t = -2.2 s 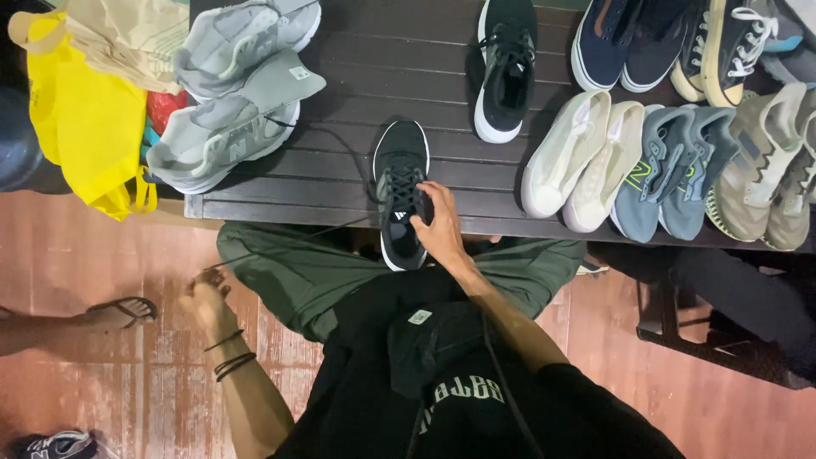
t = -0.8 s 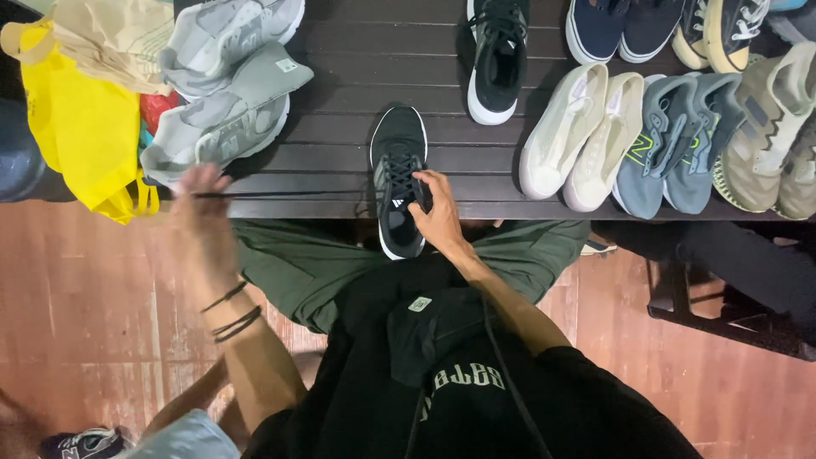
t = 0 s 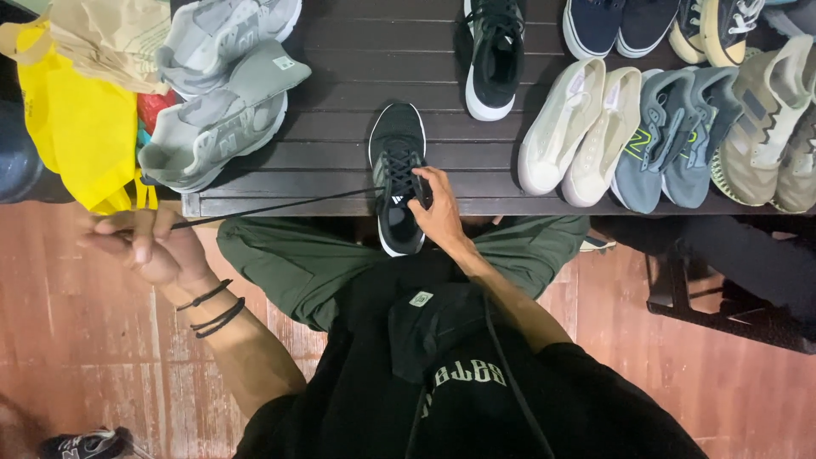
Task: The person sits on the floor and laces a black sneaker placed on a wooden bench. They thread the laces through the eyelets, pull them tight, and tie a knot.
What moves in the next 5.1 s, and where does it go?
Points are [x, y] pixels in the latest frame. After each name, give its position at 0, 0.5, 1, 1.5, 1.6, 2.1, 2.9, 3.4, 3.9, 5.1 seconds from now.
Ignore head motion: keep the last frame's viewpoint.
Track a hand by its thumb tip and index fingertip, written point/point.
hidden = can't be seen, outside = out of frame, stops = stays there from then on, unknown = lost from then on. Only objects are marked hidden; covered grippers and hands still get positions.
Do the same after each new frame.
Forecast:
black shoelace: [283, 207] [281, 210] [282, 209] [287, 205] [305, 199] [404, 175] [403, 175] [405, 175] [404, 171] [409, 178]
left hand: [84, 245]/[85, 220] [88, 256]/[100, 241] [89, 250]/[89, 243] [103, 242]/[108, 233] [198, 216]/[183, 207] [416, 198]/[421, 197] [414, 198]/[419, 198] [415, 201]/[420, 196] [416, 198]/[414, 186] [401, 204]/[398, 185]
right hand: [413, 201]/[413, 171] [413, 201]/[413, 170] [413, 201]/[413, 170] [410, 201]/[413, 171] [408, 199]/[415, 175] [429, 192]/[427, 188] [427, 193]/[424, 186] [423, 199]/[423, 187] [436, 192]/[435, 189] [431, 200]/[426, 188]

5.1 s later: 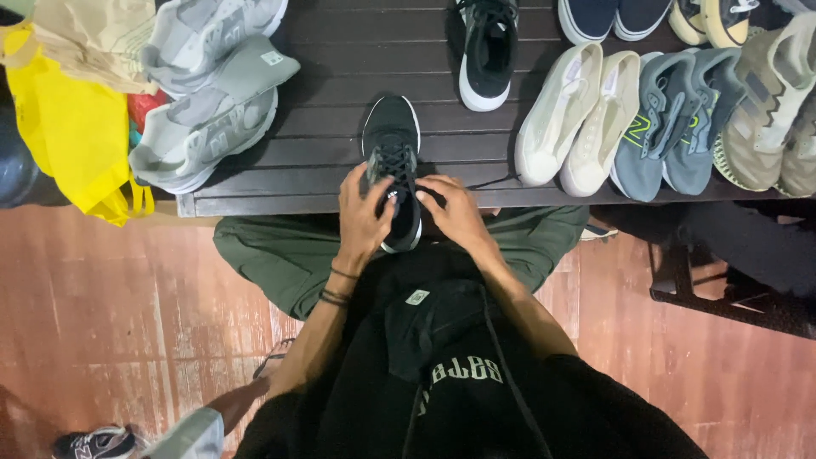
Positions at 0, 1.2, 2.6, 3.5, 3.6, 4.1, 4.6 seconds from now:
left hand: [393, 198]/[389, 180] [409, 190]/[406, 193] [377, 206]/[372, 203] [392, 195]/[391, 184] [400, 191]/[399, 185] [406, 187]/[403, 190] [392, 195]/[377, 178]

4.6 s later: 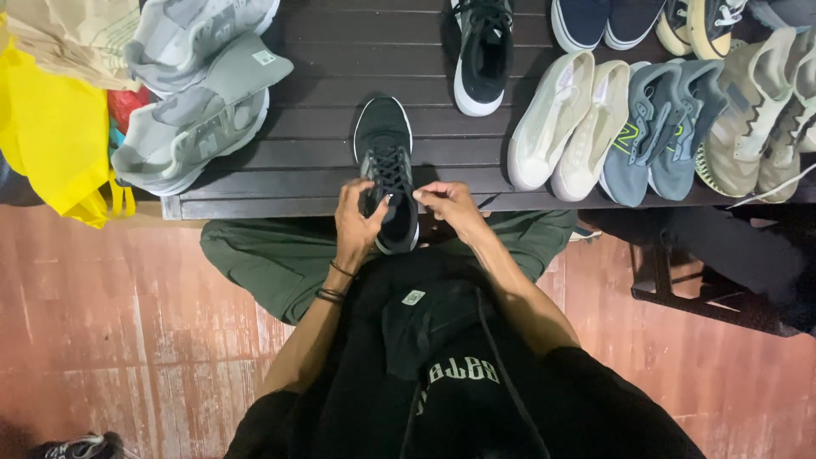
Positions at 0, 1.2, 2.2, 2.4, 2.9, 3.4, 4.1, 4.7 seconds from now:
left hand: [388, 199]/[372, 182] [236, 207]/[238, 219] [396, 208]/[373, 181] [386, 205]/[371, 185] [376, 215]/[365, 217] [399, 259]/[394, 265] [401, 266]/[404, 247] [388, 235]/[389, 230]
right hand: [416, 195]/[414, 194] [561, 149]/[559, 164] [400, 202]/[397, 194] [405, 206]/[408, 181] [425, 219]/[427, 214] [399, 260]/[410, 264] [363, 279]/[370, 275] [392, 229]/[396, 235]

